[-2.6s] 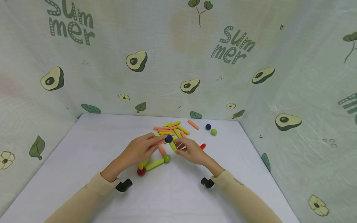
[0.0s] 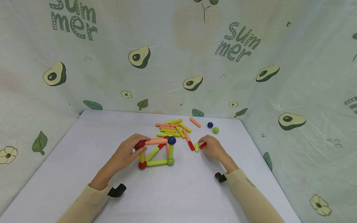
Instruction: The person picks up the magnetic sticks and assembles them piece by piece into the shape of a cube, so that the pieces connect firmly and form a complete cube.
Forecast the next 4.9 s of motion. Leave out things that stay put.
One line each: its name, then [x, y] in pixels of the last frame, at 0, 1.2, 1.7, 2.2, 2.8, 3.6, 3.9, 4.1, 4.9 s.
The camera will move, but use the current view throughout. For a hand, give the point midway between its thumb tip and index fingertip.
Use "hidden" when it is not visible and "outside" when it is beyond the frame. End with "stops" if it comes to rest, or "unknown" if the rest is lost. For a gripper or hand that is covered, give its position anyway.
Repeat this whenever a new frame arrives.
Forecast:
short red magnetic stick: [203, 146] [158, 153] [152, 150] stops
long pink magnetic stick: [195, 123] [195, 123] [195, 123] [195, 123] [195, 123] [195, 122] [194, 122] [194, 125] [190, 141]
right hand: [203, 147] [157, 157] [151, 153] [152, 154] [189, 142] [198, 124] [197, 124] [198, 127] [194, 144]

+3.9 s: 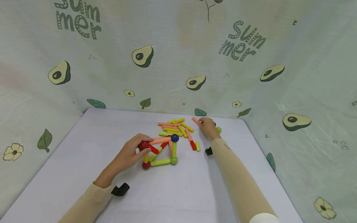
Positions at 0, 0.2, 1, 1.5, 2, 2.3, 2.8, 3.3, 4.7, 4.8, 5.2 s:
partly built magnetic cube frame: [160, 151] [160, 151] [160, 150] [159, 150] [159, 151] [160, 150] [160, 151] [160, 150] [151, 147] stops
long lime green magnetic stick: [174, 150] [174, 150] [174, 150] [174, 150] [174, 150] [174, 150] [174, 150] [174, 150] [162, 153] [161, 153] [159, 153]
short red magnetic stick: [154, 150] [154, 150] [154, 149] [154, 149] [154, 149] [155, 150] [155, 150] [155, 149] [143, 142] [142, 142] [144, 145]
long pink magnetic stick: [197, 122] [197, 125] [192, 141] [178, 159] [168, 157] [168, 157] [165, 156] [165, 155] [153, 153] stops
left hand: [151, 147] [152, 147] [151, 147] [151, 147] [151, 147] [151, 148] [152, 149] [152, 150] [140, 138] [139, 137] [150, 145]
right hand: [200, 124] [201, 127] [197, 144] [179, 162] [170, 161] [169, 161] [166, 160] [166, 159] [162, 161] stops

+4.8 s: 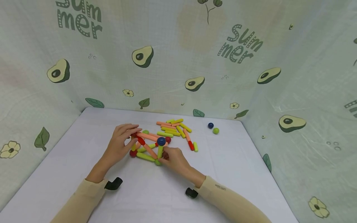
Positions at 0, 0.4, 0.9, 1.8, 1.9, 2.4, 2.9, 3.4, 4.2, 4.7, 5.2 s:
long lime green magnetic stick: [160, 152] [158, 152] [159, 153] [148, 158] [146, 157] [140, 154] [140, 155] [140, 155] [140, 155] [140, 155] hidden
long lime green magnetic stick: [165, 134] [165, 134] [165, 134] [165, 134] [165, 134] [165, 134] [165, 134] [173, 137] [174, 135] [156, 142] [154, 142]
left hand: [138, 136] [149, 144] [151, 146] [147, 150] [146, 148] [141, 146] [141, 145] [142, 146] [143, 146] [143, 146] [148, 146]
right hand: [159, 160] [158, 161] [165, 145] [168, 156] [167, 158] [173, 144] [171, 137] [178, 141] [179, 138] [162, 144] [159, 145]

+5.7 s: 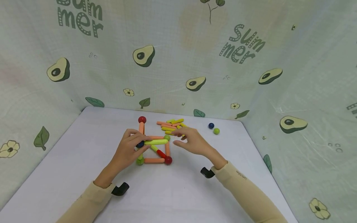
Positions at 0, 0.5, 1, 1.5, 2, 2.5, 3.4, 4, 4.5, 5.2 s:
green magnetic ball: [216, 131] [217, 131] [217, 132] [203, 133] [181, 141] [172, 143] stops
left hand: [149, 146] [150, 146] [151, 146] [150, 146] [151, 146] [151, 146] [165, 146] stops
right hand: [174, 140] [215, 130] [217, 134] [202, 135] [180, 144] [170, 145] [171, 144] [189, 137] [190, 133] [191, 129]

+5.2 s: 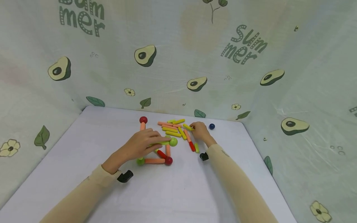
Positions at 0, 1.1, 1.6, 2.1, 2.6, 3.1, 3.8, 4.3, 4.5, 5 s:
long yellow magnetic stick: [189, 128] [177, 150] [172, 153] [172, 151] [172, 146] stops
short lime green magnetic stick: [197, 147] [197, 147] [197, 147] [197, 147] [197, 147] [198, 147] [199, 147] [178, 149] [170, 149] [156, 147]
left hand: [166, 146] [167, 145] [167, 147] [162, 144] [152, 145] stops
right hand: [192, 129] [177, 155] [171, 156] [170, 154] [171, 148] [186, 145] [200, 149] [179, 152] [170, 152] [155, 151]

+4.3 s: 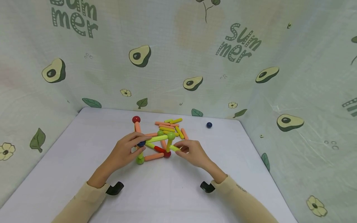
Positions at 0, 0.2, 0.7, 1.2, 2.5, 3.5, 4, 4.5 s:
short lime green magnetic stick: [175, 149] [166, 149] [152, 148] stops
short red magnetic stick: [189, 144] [189, 144] [189, 144] [189, 144] [189, 146] hidden hidden [182, 160]
right hand: [176, 151] [166, 152] [152, 151] [151, 150] [187, 141] [187, 137] [191, 136] [190, 141]

